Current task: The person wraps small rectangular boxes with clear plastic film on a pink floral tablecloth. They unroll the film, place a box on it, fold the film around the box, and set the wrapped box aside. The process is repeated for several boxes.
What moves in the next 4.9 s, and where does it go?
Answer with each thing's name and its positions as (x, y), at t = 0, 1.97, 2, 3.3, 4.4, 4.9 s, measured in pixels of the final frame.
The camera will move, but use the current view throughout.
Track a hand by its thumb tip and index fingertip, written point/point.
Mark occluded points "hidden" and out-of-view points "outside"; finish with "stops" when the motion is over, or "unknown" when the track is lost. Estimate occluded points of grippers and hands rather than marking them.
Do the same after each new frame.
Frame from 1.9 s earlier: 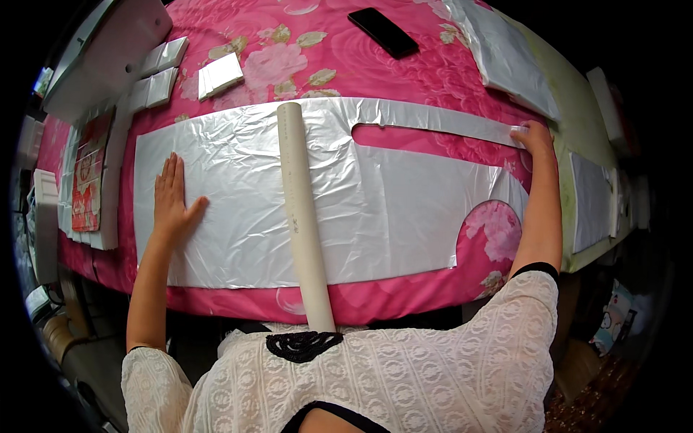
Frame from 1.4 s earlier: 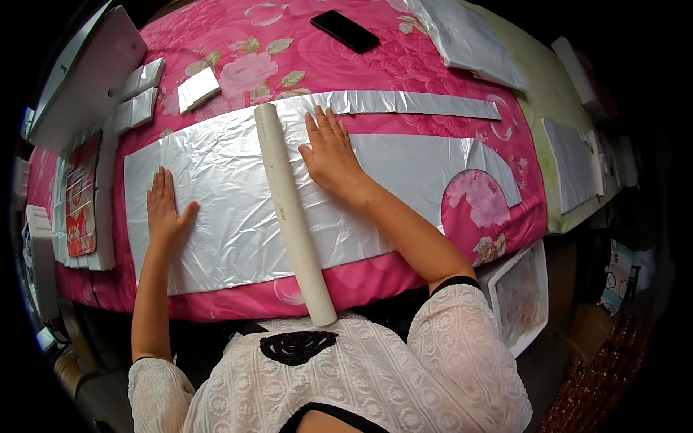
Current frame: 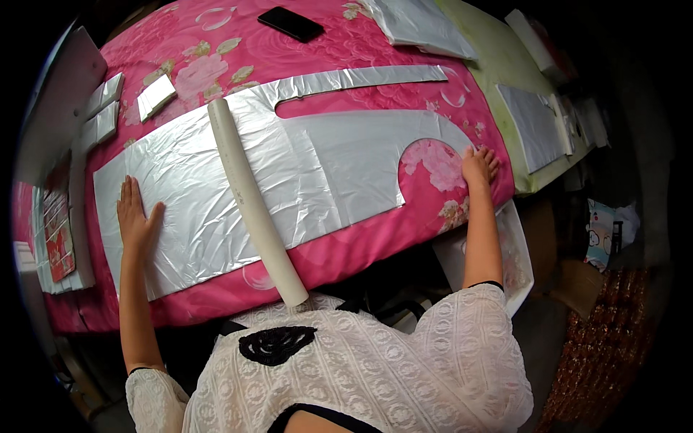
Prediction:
white plastic pipe: (249, 204) (270, 197) (269, 199) (287, 200) (281, 193) (281, 193)
translucent plastic apron: (284, 184) (238, 196) (238, 194) (204, 198) (201, 187) (204, 193)
left hand: (160, 203)/(134, 176) (244, 205)/(252, 209) (221, 208)/(228, 211) (273, 202)/(263, 164) (273, 205)/(262, 165) (284, 200)/(272, 163)
right hand: (464, 147)/(484, 142) (269, 273)/(277, 257) (272, 278)/(286, 259) (307, 256)/(331, 254) outside (99, 228)/(113, 203)

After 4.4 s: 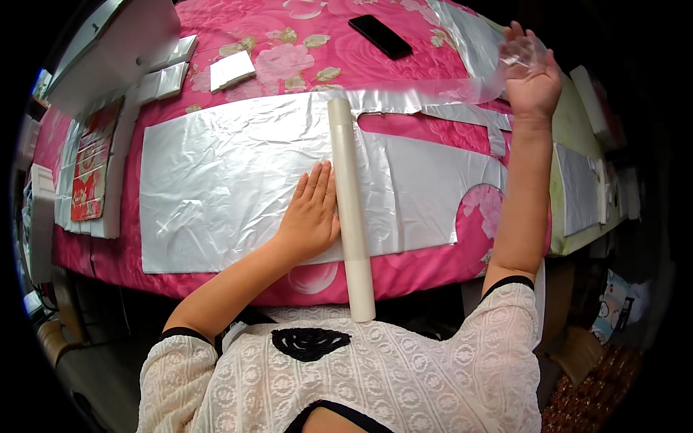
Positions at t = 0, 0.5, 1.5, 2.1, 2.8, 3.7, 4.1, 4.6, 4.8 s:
white plastic pipe: (351, 209) (351, 209) (322, 214) (165, 230) (180, 226) (246, 254) (247, 265) (245, 302) (259, 309)
translucent plastic apron: (271, 179) (257, 179) (246, 193) (174, 209) (186, 195) (259, 228) (255, 239) (339, 160) (337, 159)
left hand: (332, 212)/(330, 171) (343, 209)/(339, 170) (230, 185)/(220, 147) (177, 295)/(153, 272) (189, 305)/(214, 272) (230, 316)/(247, 300) (246, 326)/(246, 311) (226, 350)/(233, 336) (222, 352)/(229, 334)
right hand: (546, 51)/(523, 30) (140, 186)/(160, 165) (305, 248)/(290, 213) (167, 235)/(157, 214) (152, 186)/(169, 174) (285, 129)/(293, 123) (274, 161)/(282, 166) (386, 96)/(389, 100) (385, 90)/(386, 95)

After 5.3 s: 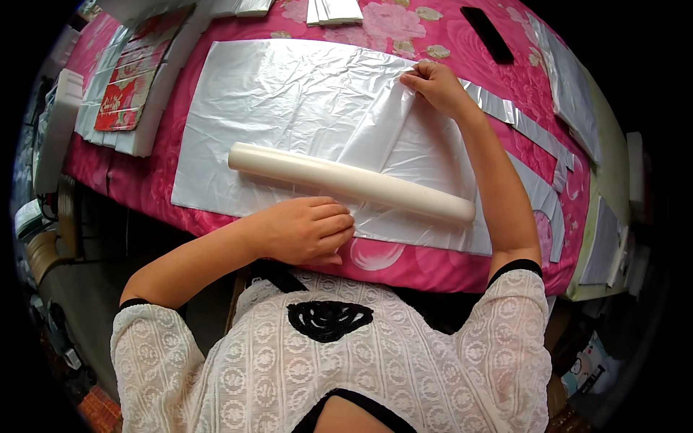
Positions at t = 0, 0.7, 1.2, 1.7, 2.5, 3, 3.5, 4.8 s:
white plastic pipe: (352, 181) (373, 171) (368, 192) (373, 73) (369, 84) stops
translucent plastic apron: (374, 146) (362, 143) (360, 164) (355, 170) (357, 189) (362, 150) (361, 148) (362, 158)
left hand: (330, 262)/(360, 223) (351, 291)/(366, 236) (347, 276)/(371, 232) (326, 274)/(349, 256) (331, 218)/(353, 188) (361, 221)/(358, 168) (346, 193)/(351, 175) (346, 167)/(344, 124)
right hand: (401, 78)/(405, 83) (403, 190)/(398, 156) (404, 202)/(388, 173) (394, 90)/(381, 64) (378, 206)/(366, 193) (373, 169)/(379, 178) (383, 167)/(365, 145) (373, 157)/(386, 176)

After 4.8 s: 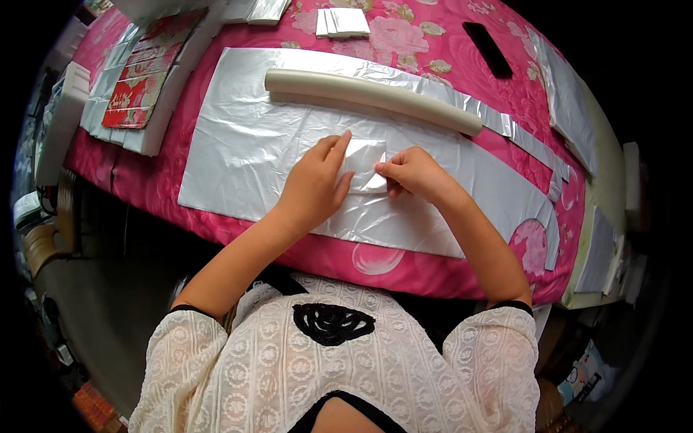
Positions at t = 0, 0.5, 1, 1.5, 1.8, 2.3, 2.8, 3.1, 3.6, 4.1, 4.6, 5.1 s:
white plastic pipe: (376, 94) (376, 94) (376, 94) (376, 94) (376, 94) (376, 94) (388, 175) (413, 193) (435, 200) stops
translucent plastic apron: (365, 167) (370, 166) (340, 179) (274, 254) (330, 37) (354, 20) stops
translucent plastic apron: (330, 130) (330, 130) (330, 130) (330, 130) (330, 130) (330, 130) (330, 130) (330, 130) (444, 186) (355, 165) (337, 153) (347, 149)
left hand: (349, 175)/(349, 134) (384, 205)/(369, 144) (301, 253)/(308, 250) (258, 263)/(257, 251) (252, 245)/(245, 214) (269, 240)/(270, 212) (391, 224)/(399, 174) (417, 235)/(433, 197) (430, 242)/(450, 205) (308, 153)/(307, 159) (264, 126)/(275, 102) (409, 208)/(420, 166)
right hand: (375, 166)/(387, 185) (378, 170)/(387, 183) (305, 190)/(311, 150) (280, 240)/(282, 232) (343, 44)/(343, 46) (385, 71)/(388, 63) (408, 215)/(417, 183) (515, 207)/(526, 190) (533, 223)/(538, 225) (401, 276)/(427, 268) (404, 284)/(414, 290) (423, 247)/(428, 253)

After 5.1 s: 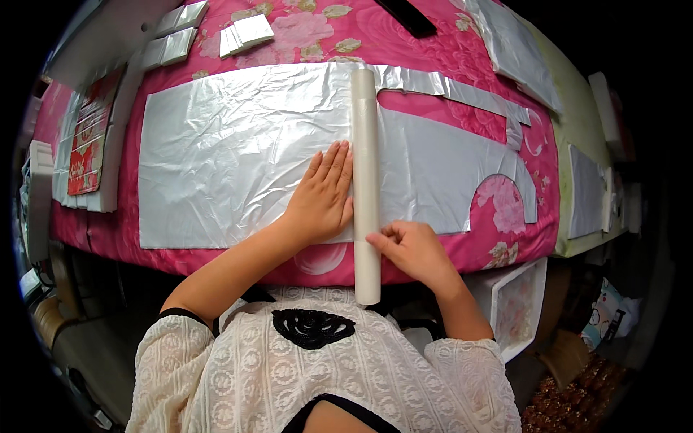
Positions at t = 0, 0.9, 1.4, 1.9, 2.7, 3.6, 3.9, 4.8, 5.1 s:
white plastic pipe: (366, 184) (368, 181) (368, 181) (368, 181) (341, 186) (163, 189) (159, 195) (233, 182) (249, 239)
translucent plastic apron: (271, 157) (278, 151) (263, 155) (260, 150) (261, 158) (175, 161) (168, 160) (250, 135) (270, 201)
left hand: (349, 198)/(349, 153) (347, 199)/(347, 153) (353, 198)/(350, 154) (357, 197)/(357, 154) (273, 176)/(265, 122) (190, 266)/(155, 242) (174, 284)/(182, 251) (214, 240)/(235, 235) (219, 289)/(253, 299)
right hand: (369, 234)/(381, 239) (567, 102)/(555, 87) (270, 33)/(248, 29) (129, 238)/(119, 198) (331, 223)/(315, 180) (157, 198)/(141, 177) (143, 170)/(164, 119) (207, 163)/(227, 147) (310, 95)/(317, 91)

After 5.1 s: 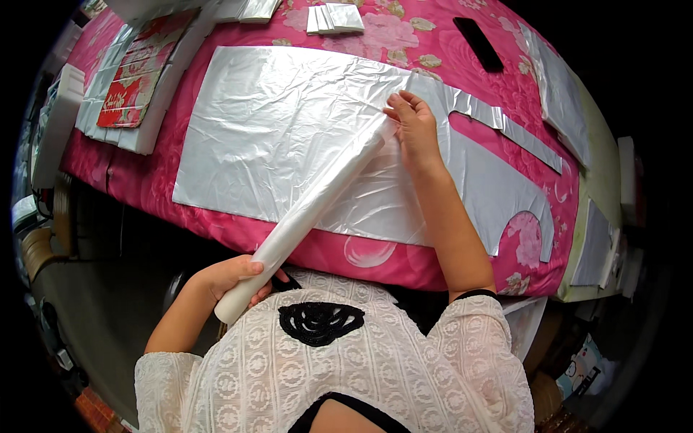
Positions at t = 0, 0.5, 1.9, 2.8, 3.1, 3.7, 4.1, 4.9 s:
white plastic pipe: (300, 219) (292, 226) (358, 169) (377, 76) (377, 83) stops
translucent plastic apron: (328, 186) (317, 196) (371, 145) (359, 174) (357, 175) (361, 184) (375, 142) (367, 143)
left hand: (260, 262)/(284, 279) (253, 273)/(279, 287) (342, 272)/(359, 217) (339, 275)/(358, 241) (328, 262)/(340, 249) (334, 220)/(356, 192) (346, 177)/(350, 147) (348, 190)/(359, 166)
right hand: (390, 96)/(393, 94) (373, 132)/(373, 136) (420, 79)/(421, 71) (399, 101)/(395, 75) (381, 208)/(355, 189) (375, 204)/(362, 190) (379, 171)/(379, 177) (379, 168)/(373, 143)

